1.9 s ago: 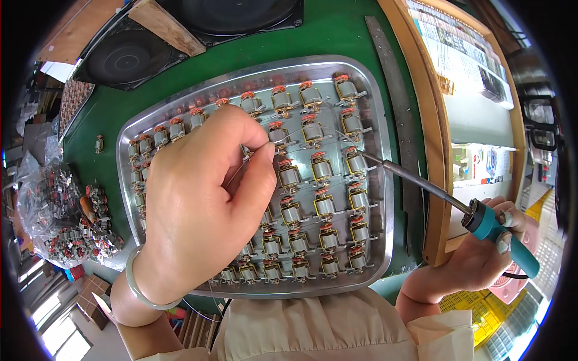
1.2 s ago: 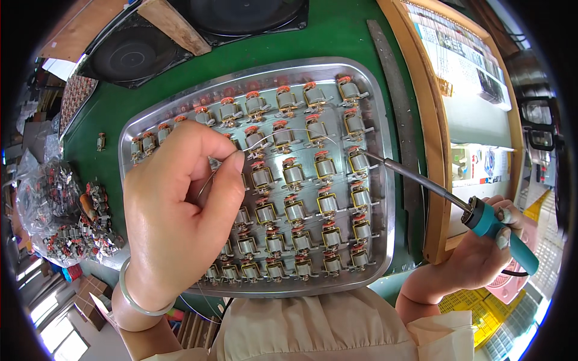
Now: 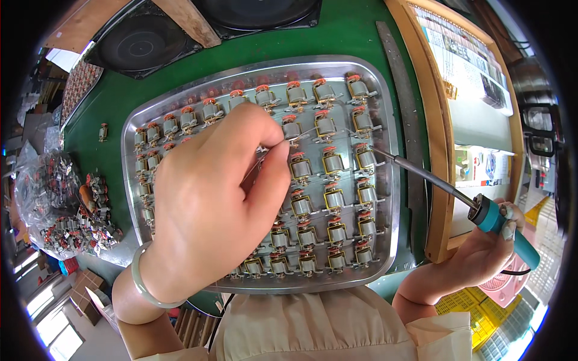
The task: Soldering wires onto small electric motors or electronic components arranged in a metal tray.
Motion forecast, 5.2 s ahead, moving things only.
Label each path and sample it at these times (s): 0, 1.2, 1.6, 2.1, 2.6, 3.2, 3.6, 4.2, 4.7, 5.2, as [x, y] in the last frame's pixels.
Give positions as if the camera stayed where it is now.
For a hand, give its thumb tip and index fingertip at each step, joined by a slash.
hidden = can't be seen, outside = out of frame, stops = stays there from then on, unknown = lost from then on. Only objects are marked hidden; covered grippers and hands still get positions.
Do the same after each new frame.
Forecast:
teal-handled soldering iron: [484, 212] [467, 217] [465, 215] [472, 223] [448, 218] [448, 219] [424, 220] [420, 220] [398, 220] [397, 222]
thin silver solder wire: [303, 134] [266, 145] [269, 146] [242, 148] [236, 157] [232, 159] [204, 168] [193, 172] [184, 176] [185, 177]
left hand: [274, 146]/[269, 150] [234, 170]/[228, 172] [238, 168]/[231, 168] [213, 171]/[206, 175] [211, 180]/[203, 180] [205, 184]/[197, 185] [182, 188]/[176, 190] unknown
right hand: [511, 229]/[506, 209] [496, 235]/[493, 213] [495, 230]/[489, 211] [501, 243]/[498, 216] [480, 237]/[479, 208] [478, 238]/[477, 209] [461, 244]/[461, 213] [457, 242]/[457, 209] [435, 249]/[441, 210] [431, 250]/[438, 213]

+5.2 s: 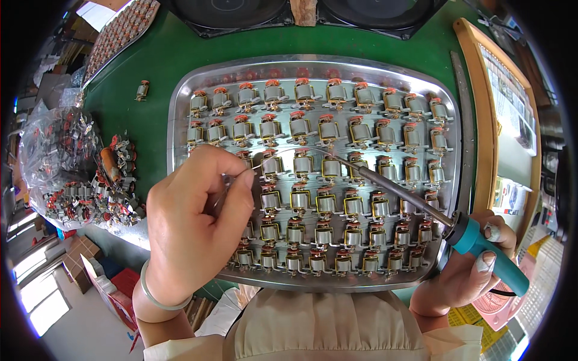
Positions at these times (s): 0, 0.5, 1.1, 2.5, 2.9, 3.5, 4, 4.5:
teal-handled soldering iron: [462, 232] [446, 230] [452, 231] [404, 239] [385, 233] [370, 239] [409, 232] [407, 234]
thin silver solder wire: [270, 158] [241, 157] [232, 156] [194, 162] [198, 166] [178, 168] [194, 165] [188, 167]
left hand: [239, 180]/[234, 181] [215, 179]/[210, 181] [207, 180]/[201, 179] [177, 181]/[171, 183] [181, 186]/[173, 185] [163, 187]/[158, 189] [182, 180]/[176, 181] [175, 187]/[166, 185]
right hand: [490, 255]/[488, 229] [476, 264]/[479, 229] [477, 262]/[477, 227] [426, 290]/[449, 235] [402, 284]/[435, 230] [387, 295]/[423, 234] [447, 267]/[448, 224] [441, 269]/[447, 221]

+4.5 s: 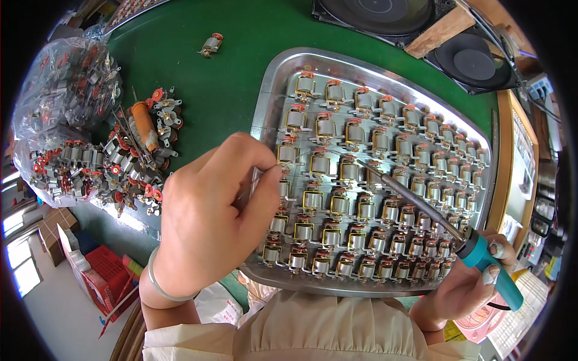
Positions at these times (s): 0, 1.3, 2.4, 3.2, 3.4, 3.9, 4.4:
teal-handled soldering iron: [472, 247] [454, 253] [431, 235] [506, 259] [516, 261] [512, 245] [510, 245]
thin silver solder wire: [295, 158] [239, 146] [243, 150] [382, 215] [516, 219] [488, 155] [482, 161]
left hand: [265, 178]/[257, 174] [210, 167]/[204, 170] [217, 167]/[211, 166] [336, 271]/[303, 236] [507, 237]/[496, 227] [478, 154]/[478, 154] [470, 159]/[474, 160]
right hand: [498, 268]/[494, 240] [478, 289]/[481, 252] [452, 275]/[465, 235] [514, 293]/[521, 269] [519, 287]/[524, 273] [521, 264]/[522, 253] [521, 261]/[520, 251]

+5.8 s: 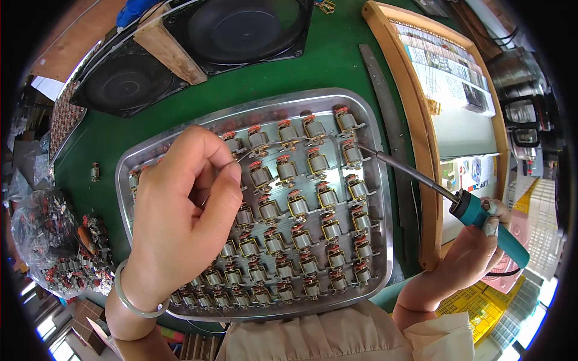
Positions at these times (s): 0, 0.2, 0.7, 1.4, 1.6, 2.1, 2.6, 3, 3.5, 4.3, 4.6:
teal-handled soldering iron: [465, 207] [467, 207] [479, 209] [447, 214] [447, 213] [438, 223] [427, 218] [427, 227] [437, 219] [443, 221] [411, 225]
thin silver solder wire: [256, 149] [255, 150] [253, 154] [250, 159] [252, 159] [221, 168] [207, 173] [197, 177] [214, 174] [198, 176] [194, 180]
right hand: [492, 224]/[491, 204] [493, 224]/[492, 204] [505, 231]/[499, 212] [480, 234]/[476, 209] [479, 233]/[475, 208] [469, 250]/[468, 216] [458, 240]/[459, 209] [459, 254]/[456, 219] [472, 238]/[467, 210] [477, 242]/[471, 213] [439, 258]/[447, 216]

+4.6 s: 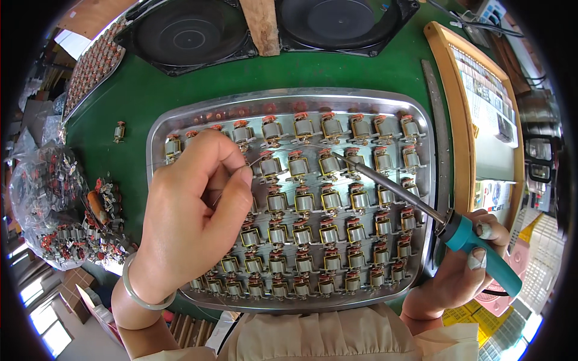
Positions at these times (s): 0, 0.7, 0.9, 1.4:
teal-handled soldering iron: [454, 229] [458, 230] [451, 237] [432, 231]
thin silver solder wire: [266, 155] [255, 154] [237, 161] [236, 166]
left hand: [239, 175]/[233, 176] [228, 178]/[221, 178] [212, 181]/[205, 183] [212, 190]/[205, 186]
right hand: [475, 258]/[482, 225] [483, 254]/[482, 226] [473, 268]/[476, 233] [457, 264]/[462, 228]

